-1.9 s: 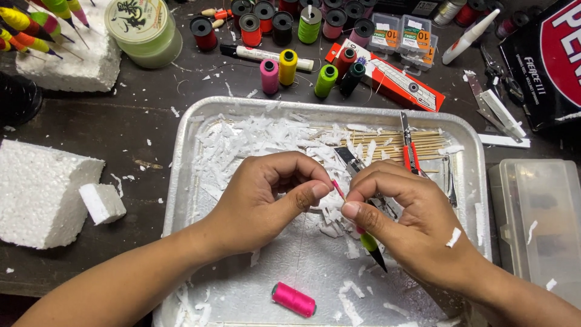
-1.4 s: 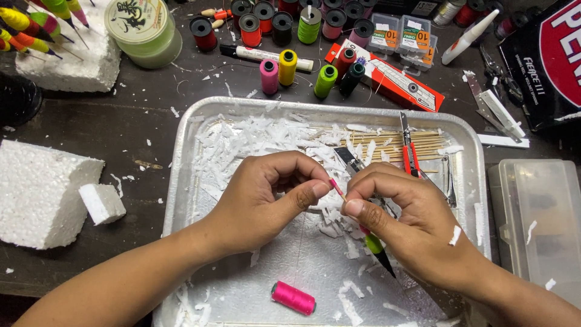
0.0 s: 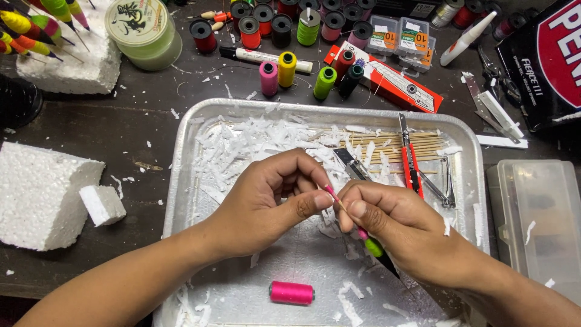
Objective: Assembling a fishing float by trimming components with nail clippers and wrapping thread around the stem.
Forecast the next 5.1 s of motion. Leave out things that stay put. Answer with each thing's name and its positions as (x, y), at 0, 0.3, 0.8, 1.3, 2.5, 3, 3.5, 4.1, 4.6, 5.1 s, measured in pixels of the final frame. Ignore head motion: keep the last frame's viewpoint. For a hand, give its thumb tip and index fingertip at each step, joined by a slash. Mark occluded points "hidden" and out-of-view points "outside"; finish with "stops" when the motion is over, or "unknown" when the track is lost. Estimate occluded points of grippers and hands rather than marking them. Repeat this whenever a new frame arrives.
pink, green and black fishing float: (362, 234) (358, 233) (357, 237) (357, 224) (359, 225) (360, 228) (361, 244) (355, 244) (354, 237) (354, 234)
large hot pink thread spool: (291, 292) (291, 292) (291, 292) (288, 286) (314, 310) (320, 314) (311, 305) (311, 305) (313, 305) (318, 306)
left hand: (329, 199)/(328, 191) (329, 196)/(331, 198) (329, 197)/(328, 197) (326, 191)/(326, 191) (325, 192)/(324, 193) (325, 192)/(323, 192) (326, 197)/(324, 197) (329, 204)/(337, 204) (326, 196)/(328, 195) (325, 190)/(327, 194)
right hand: (349, 203)/(344, 234) (346, 204)/(337, 227) (334, 218)/(346, 218) (343, 207)/(349, 211) (352, 198)/(341, 219) (354, 202)/(340, 223) (350, 217)/(344, 245) (342, 227)/(337, 229) (341, 216)/(346, 224) (347, 210)/(337, 223)

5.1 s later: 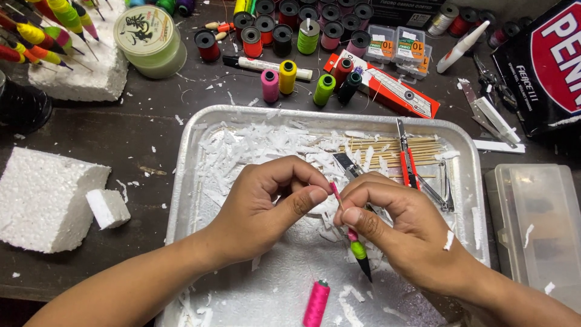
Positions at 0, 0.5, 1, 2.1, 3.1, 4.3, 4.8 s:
pink, green and black fishing float: (352, 235) (355, 233) (356, 237) (359, 241) (362, 236) (362, 233) (365, 232)
right hand: (345, 211)/(336, 225) (347, 207)/(336, 226) (349, 207)/(334, 233) (348, 213)/(342, 243) (340, 214)/(353, 218) (343, 206)/(349, 216) (343, 209)/(356, 215)

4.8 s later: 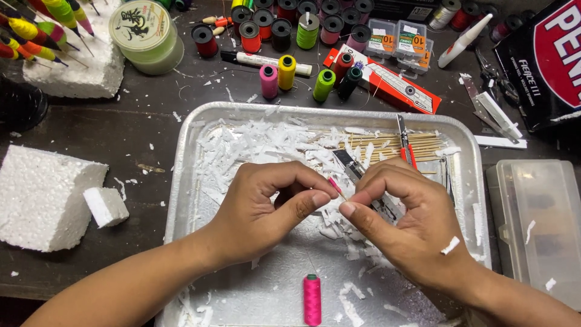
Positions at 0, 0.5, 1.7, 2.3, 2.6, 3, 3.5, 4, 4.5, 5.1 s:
pink, green and black fishing float: (366, 229) (366, 227) (364, 226) (358, 239) (352, 235) (350, 234) (352, 235) (355, 232) (357, 239) (355, 240)
right hand: (343, 206)/(356, 212) (345, 202)/(358, 209) (353, 197)/(341, 218) (347, 210)/(344, 241) (337, 215)/(341, 206) (335, 216)/(344, 217) (338, 210)/(343, 218) (345, 202)/(335, 220) (349, 206)/(340, 234) (333, 223)/(343, 219)

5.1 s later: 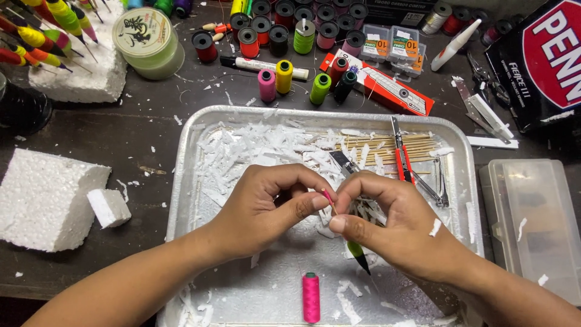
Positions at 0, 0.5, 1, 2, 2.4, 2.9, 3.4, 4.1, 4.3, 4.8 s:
large hot pink thread spool: (311, 298) (311, 298) (318, 295) (334, 296) (337, 296) (333, 291) (332, 288) (331, 287) (330, 286) (324, 281)
right hand: (328, 221)/(338, 217) (333, 213)/(340, 219) (337, 209)/(331, 225) (333, 213)/(341, 220) (336, 209)/(341, 218) (342, 202)/(335, 217) (345, 201)/(334, 225) (339, 208)/(332, 223) (328, 215)/(338, 217) (333, 211)/(343, 220)

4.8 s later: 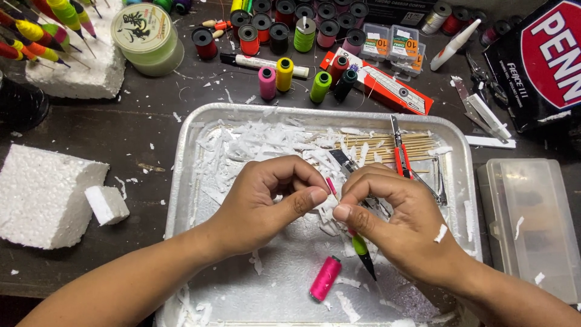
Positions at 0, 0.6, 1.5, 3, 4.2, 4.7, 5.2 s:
large hot pink thread spool: (325, 279) (331, 284) (339, 295) (334, 296) (329, 298) (326, 295) (321, 289)
left hand: (325, 195)/(324, 196) (323, 195)/(323, 195) (322, 193)/(330, 185) (323, 193)/(322, 195) (325, 200)/(331, 200) (326, 198)/(326, 196) (323, 197)/(325, 199)
right hand: (334, 209)/(345, 218) (344, 199)/(334, 219) (345, 203)/(343, 237) (344, 201)/(338, 227) (341, 210)/(338, 216) (339, 209)/(340, 218) (346, 200)/(335, 223)

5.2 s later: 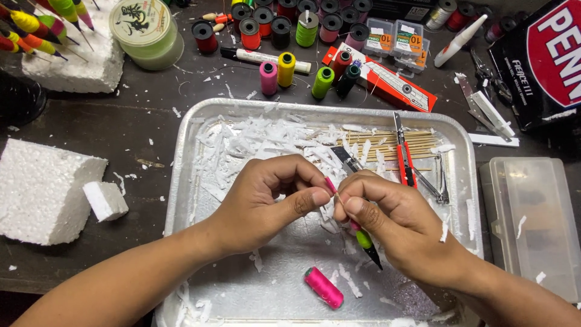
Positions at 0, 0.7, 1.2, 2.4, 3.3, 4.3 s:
right hand: (348, 199)/(337, 221) (344, 209)/(337, 234) (334, 215)/(342, 220) (350, 201)/(340, 227) (331, 222)/(340, 220) (348, 206)/(335, 231)

